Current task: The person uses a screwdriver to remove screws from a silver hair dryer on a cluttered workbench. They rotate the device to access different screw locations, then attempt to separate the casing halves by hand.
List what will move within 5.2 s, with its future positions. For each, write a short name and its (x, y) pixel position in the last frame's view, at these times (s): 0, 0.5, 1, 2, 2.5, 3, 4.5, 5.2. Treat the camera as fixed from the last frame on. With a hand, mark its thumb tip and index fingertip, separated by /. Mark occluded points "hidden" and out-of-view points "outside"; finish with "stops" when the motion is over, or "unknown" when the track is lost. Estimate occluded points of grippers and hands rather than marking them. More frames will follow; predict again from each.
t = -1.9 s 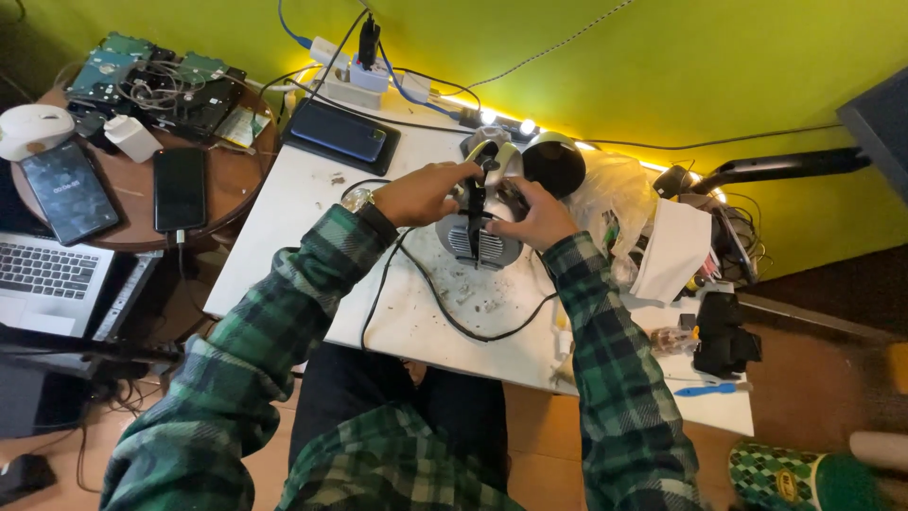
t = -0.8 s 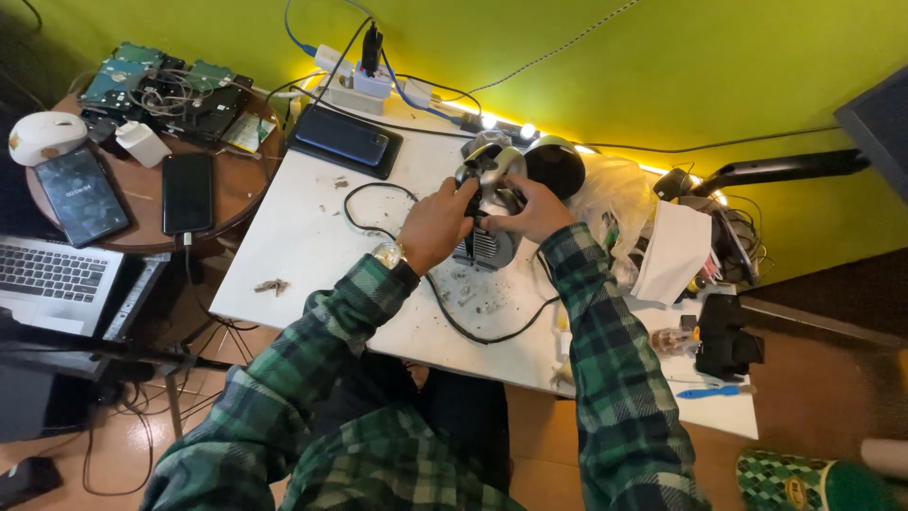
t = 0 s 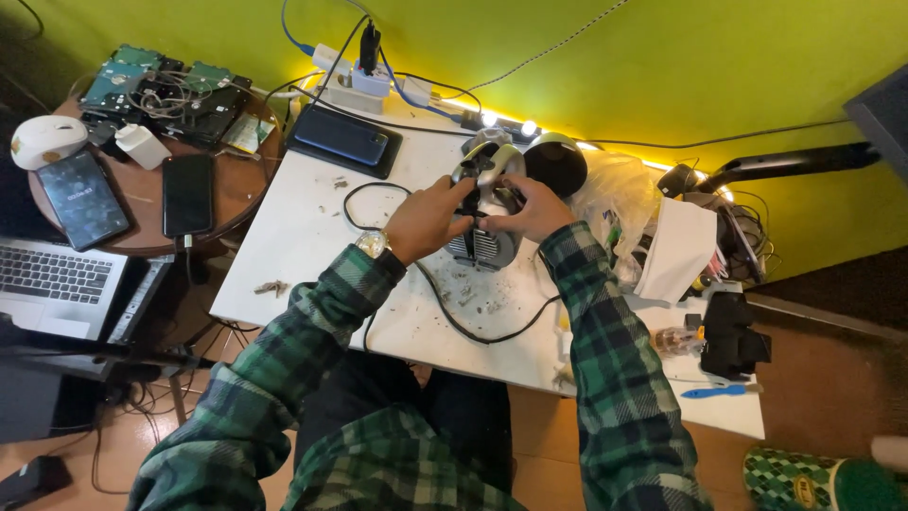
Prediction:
left hand: (464, 214)/(475, 181) (460, 217)/(469, 182) (466, 225)/(487, 187) (463, 209)/(464, 183) (454, 211)/(454, 198) (457, 209)/(454, 204) (445, 195)/(445, 190) (448, 201)/(448, 197)
right hand: (481, 224)/(496, 186) (474, 223)/(486, 184) (476, 232)/(505, 197) (476, 212)/(495, 210) (485, 217)/(497, 205) (488, 210)/(493, 190) (559, 192)/(522, 206) (477, 205)/(492, 202)

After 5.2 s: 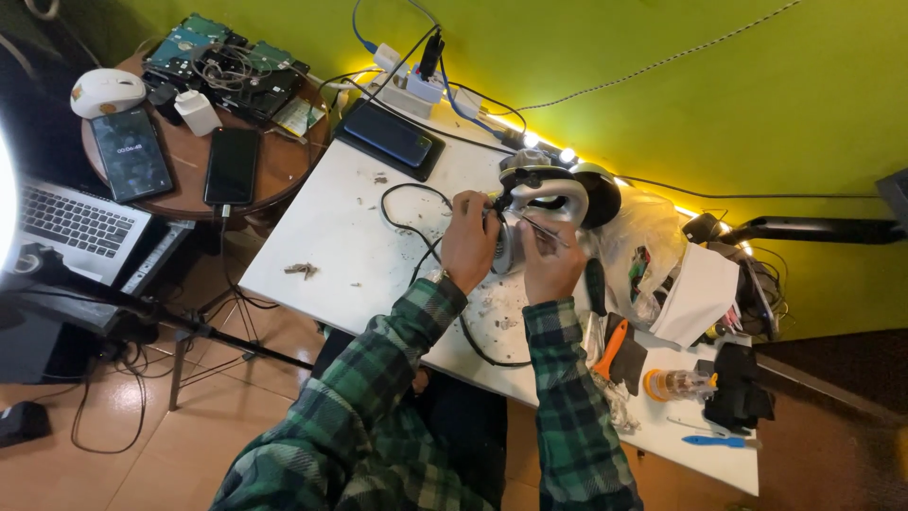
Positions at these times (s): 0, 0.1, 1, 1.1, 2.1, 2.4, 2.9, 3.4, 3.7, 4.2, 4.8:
left hand: (489, 211)/(489, 208) (489, 212)/(490, 208) (490, 214)/(491, 211) (490, 214)/(491, 211) (492, 212)/(497, 196) (500, 213)/(501, 197) (497, 209)/(500, 197) (492, 208)/(500, 188) (495, 211)/(504, 194) (492, 213)/(506, 198) (490, 212)/(500, 202)
right hand: (519, 220)/(534, 219) (520, 219)/(533, 222) (516, 214)/(524, 222) (516, 216)/(525, 225) (512, 219)/(522, 229) (516, 220)/(524, 229) (512, 214)/(522, 221) (569, 233)/(557, 229) (511, 220)/(529, 209) (512, 212)/(528, 211) (524, 208)/(528, 204)

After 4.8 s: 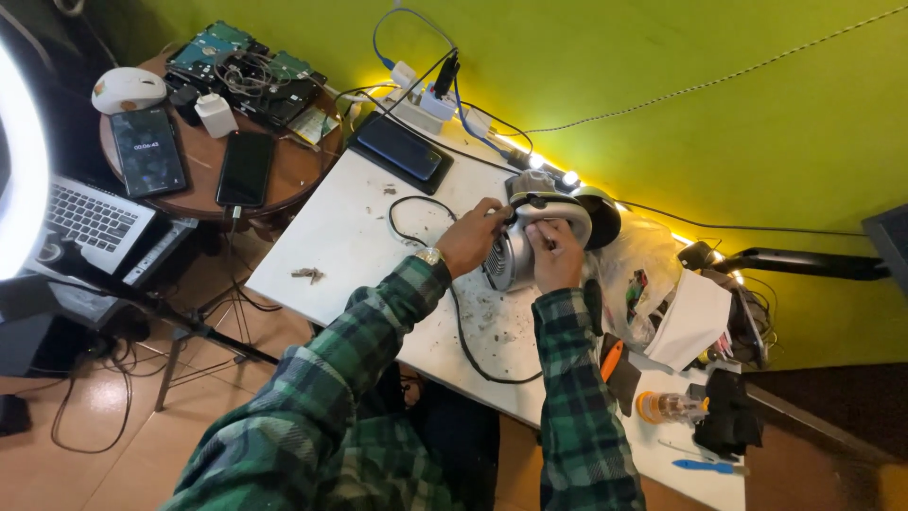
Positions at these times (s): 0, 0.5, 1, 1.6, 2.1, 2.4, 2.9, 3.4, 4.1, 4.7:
thin metal screwdriver: (548, 238) (542, 230) (545, 211) (560, 230) (548, 238) (563, 230) (529, 226) hidden hidden hidden
left hand: (496, 226)/(507, 217) (498, 220)/(507, 207) (493, 205)/(498, 197) (489, 207)/(498, 197) (490, 209)/(499, 199) (489, 207)/(494, 196) (488, 210)/(496, 198) (489, 211)/(490, 201) (493, 215)/(495, 203) (490, 220)/(494, 216)
right hand: (530, 224)/(533, 220) (528, 221)/(532, 213) (566, 201)/(552, 201) (543, 222)/(547, 213) (536, 223)/(536, 211) (573, 227)/(556, 214) (518, 219)/(522, 204) (525, 214)/(519, 205) (513, 205)/(521, 212) (503, 209)/(522, 218)

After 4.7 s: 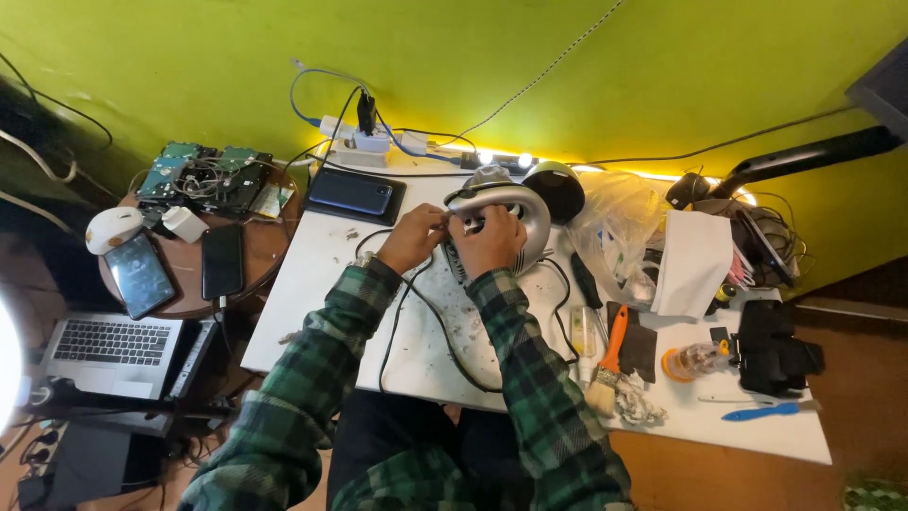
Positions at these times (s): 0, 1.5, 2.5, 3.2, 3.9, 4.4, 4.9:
left hand: (448, 231)/(452, 226) (447, 225)/(447, 220) (451, 229)/(452, 223) (475, 196)/(465, 195) (465, 191)/(460, 194) (464, 188)/(461, 192) (475, 205)/(469, 196)
right hand: (453, 218)/(475, 220) (485, 227)/(482, 216) (484, 237)/(480, 222) (486, 239)/(483, 225) (486, 236)/(482, 223) (508, 229)/(502, 217) (512, 192)/(508, 182)

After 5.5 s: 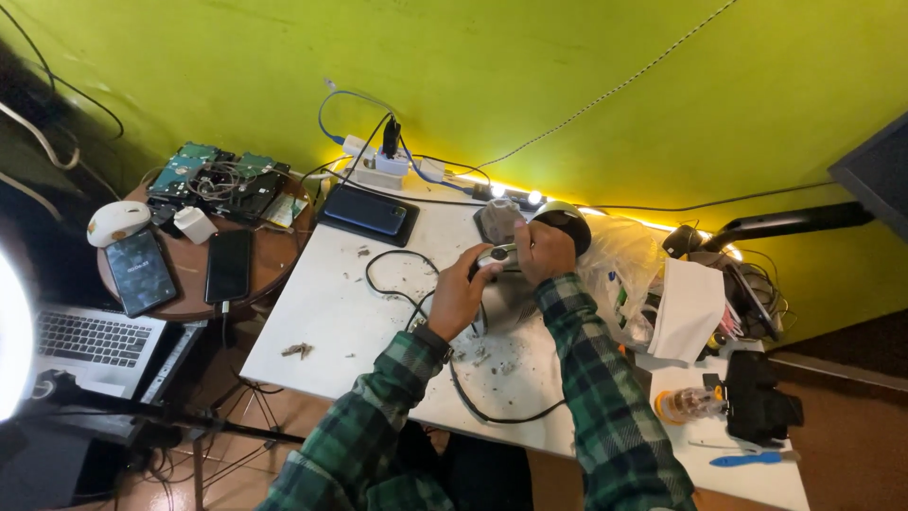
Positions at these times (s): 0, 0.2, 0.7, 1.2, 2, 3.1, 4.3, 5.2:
silver hair dryer: (506, 282) (505, 282) (471, 273) (463, 271) (445, 275) (475, 269) (464, 269) (465, 256)
left hand: (497, 263)/(491, 244) (485, 260)/(482, 240) (412, 254)/(416, 240) (425, 244)/(420, 234) (427, 249)/(413, 246) (444, 265)/(433, 251) (439, 249)/(431, 256) (439, 244)/(436, 245)
right hand: (516, 223)/(527, 246) (538, 218)/(536, 236) (498, 192)/(498, 212) (488, 189)/(491, 214) (540, 269)/(530, 267) (489, 294)/(518, 264) (474, 264)/(496, 235) (500, 243)/(494, 246)

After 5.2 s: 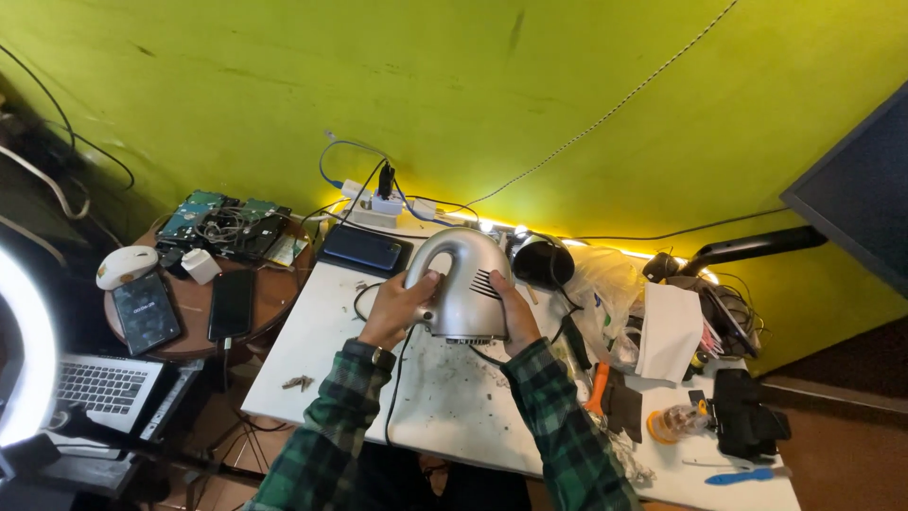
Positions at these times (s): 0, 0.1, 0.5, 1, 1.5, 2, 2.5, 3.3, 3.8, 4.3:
silver hair dryer: (460, 287) (462, 289) (457, 277) (458, 276) (468, 278) (449, 310) (444, 294) (453, 311) (464, 311) (483, 324)
left hand: (435, 275)/(432, 277) (422, 263)/(425, 262) (487, 307)/(410, 278) (491, 293)/(416, 281) (405, 265)/(404, 252) (416, 242)/(416, 278) (370, 234)/(398, 257) (424, 278)/(398, 274) (457, 336)/(459, 321) (446, 316)/(456, 316)
right hand: (492, 273)/(486, 278) (500, 273)/(484, 278) (508, 259)/(460, 276) (498, 254)/(468, 273) (504, 283)/(504, 266) (455, 341)/(488, 273) (474, 317)/(506, 264) (501, 278)/(473, 299) (513, 281)/(480, 313) (524, 314)/(531, 287)

